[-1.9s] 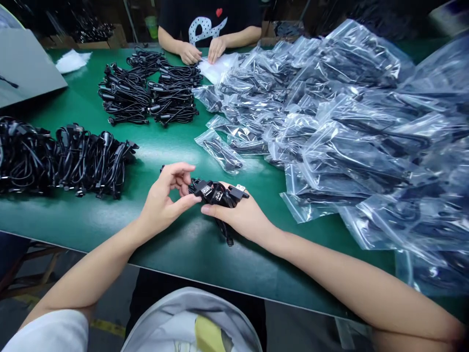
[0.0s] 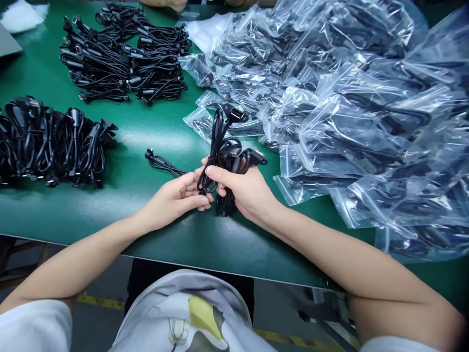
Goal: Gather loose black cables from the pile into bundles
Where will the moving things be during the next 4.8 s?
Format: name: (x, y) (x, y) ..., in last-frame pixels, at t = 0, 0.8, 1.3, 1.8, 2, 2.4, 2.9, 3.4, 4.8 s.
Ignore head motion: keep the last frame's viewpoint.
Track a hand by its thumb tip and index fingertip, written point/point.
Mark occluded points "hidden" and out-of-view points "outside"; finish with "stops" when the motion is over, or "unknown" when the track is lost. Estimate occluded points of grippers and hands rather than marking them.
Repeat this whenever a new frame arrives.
bunch of coiled black cables: (229, 161) (228, 161) (226, 164) (228, 169) (223, 175) (239, 168) (231, 173) (213, 190) (209, 188)
single coiled black cable: (164, 163) (164, 163) (164, 163) (164, 163) (164, 163) (166, 167) (194, 188) (196, 190) hidden
left hand: (213, 202)/(215, 182) (211, 206)/(212, 189) (210, 195)/(206, 193) (218, 207)/(215, 188) (215, 197)/(212, 190) (194, 189)/(195, 182) (179, 170)/(177, 168) (181, 170)/(181, 163) (193, 175)/(184, 156)
right hand: (203, 164)/(203, 162) (205, 166)/(202, 167) (204, 167)/(207, 171) (213, 153)/(213, 163) (208, 158)/(203, 161) (208, 169)/(222, 163) (206, 170)/(206, 166) (193, 198)/(196, 189) (190, 194)/(197, 185)

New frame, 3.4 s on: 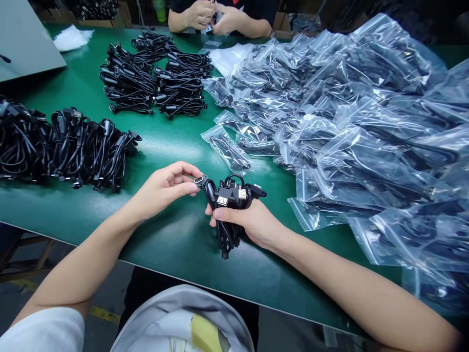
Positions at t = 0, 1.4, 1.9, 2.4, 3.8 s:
bunch of coiled black cables: (231, 208) (226, 205) (224, 203) (251, 182) (247, 180)
left hand: (200, 185)/(200, 177) (211, 191)/(202, 170) (209, 192)/(201, 171) (226, 225)/(219, 217) (220, 222)/(212, 214)
right hand: (211, 214)/(213, 205) (207, 209)/(213, 201) (207, 210)/(213, 200) (233, 176)/(237, 170) (236, 176)/(236, 172)

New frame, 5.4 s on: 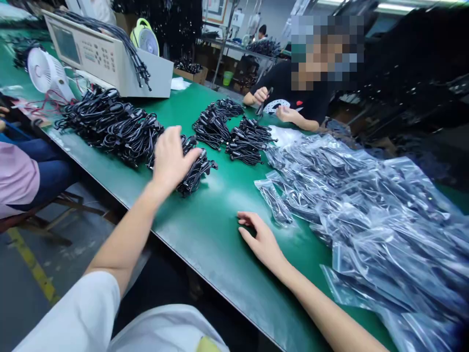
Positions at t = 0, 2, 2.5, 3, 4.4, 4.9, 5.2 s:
long row of black cables: (132, 137) (173, 164) (188, 165) stops
small bunch of black USB cables: hidden hidden hidden (260, 198) (290, 253) stops
left hand: (204, 156)/(192, 139) (122, 109)/(128, 124) (141, 112)/(141, 130) unknown
right hand: (239, 226)/(236, 214) (208, 173)/(208, 172) (239, 193)/(234, 193) (261, 205)/(259, 201) (289, 253)/(276, 260) (286, 249)/(273, 258) (287, 248)/(273, 257)

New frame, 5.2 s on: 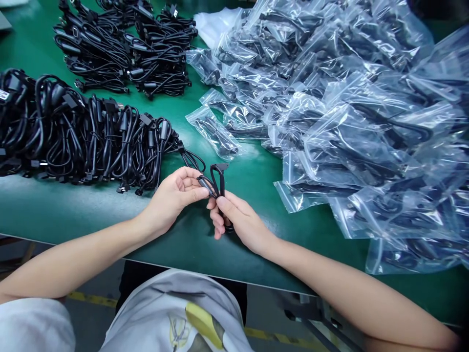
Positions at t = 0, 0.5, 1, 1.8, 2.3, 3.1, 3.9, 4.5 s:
small bunch of black USB cables: (220, 196) (222, 197) (220, 198) (217, 218) (246, 169) (258, 176) (267, 179) (248, 205)
left hand: (212, 189)/(201, 179) (211, 188)/(205, 177) (210, 187)/(205, 174) (213, 177)/(220, 175) (226, 204)/(226, 203) (226, 208)/(221, 202) (209, 194)/(210, 186) (194, 180)/(200, 161)
right hand: (214, 196)/(209, 209) (219, 192)/(210, 206) (219, 195)/(207, 207) (210, 217)/(209, 213) (241, 171)/(242, 174) (247, 196)/(248, 193) (248, 177)/(258, 172) (221, 191)/(206, 185)

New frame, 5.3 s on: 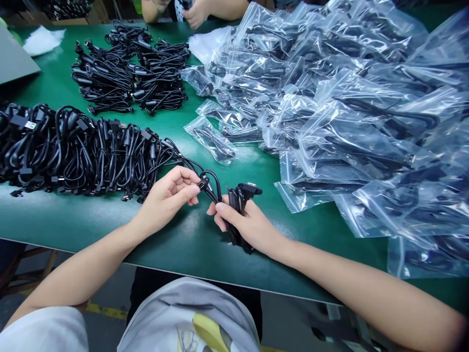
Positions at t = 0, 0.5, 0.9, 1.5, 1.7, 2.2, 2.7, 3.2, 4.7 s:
small bunch of black USB cables: (234, 213) (234, 213) (234, 214) (227, 209) (223, 208) (219, 212) (217, 213) (251, 181) (251, 186)
left hand: (201, 186)/(198, 183) (201, 185)/(197, 184) (201, 183)/(198, 186) (210, 197)/(197, 183) (209, 199)/(201, 184) (210, 199)/(209, 192) (209, 198)/(208, 189) (216, 209)/(216, 193) (224, 220)/(218, 212)
right hand: (213, 201)/(211, 218) (211, 205)/(214, 220) (211, 204)/(213, 220) (207, 215)/(218, 225) (204, 222)/(210, 225) (201, 224)/(209, 228) (202, 225)/(208, 230) (238, 171)/(235, 181) (237, 182)/(239, 171)

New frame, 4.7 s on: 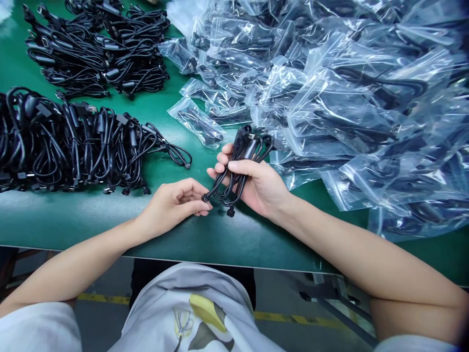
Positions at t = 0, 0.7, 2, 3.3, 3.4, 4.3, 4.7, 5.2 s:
small bunch of black USB cables: (238, 168) (233, 173) (225, 172) (226, 186) (227, 185) (232, 186) (234, 187) (236, 186)
left hand: (213, 204)/(206, 198) (210, 195)/(207, 194) (187, 174)/(182, 178) (173, 163)/(169, 168) (173, 163)/(168, 168) (177, 166)/(169, 167) (174, 169)/(172, 169) (174, 169)/(173, 170)
right hand: (224, 164)/(225, 153) (221, 152)/(224, 162) (216, 164)/(215, 156) (199, 171)/(201, 160) (200, 170)/(201, 160) (206, 169)/(203, 159) (210, 169)/(203, 164) (210, 171)/(202, 165)

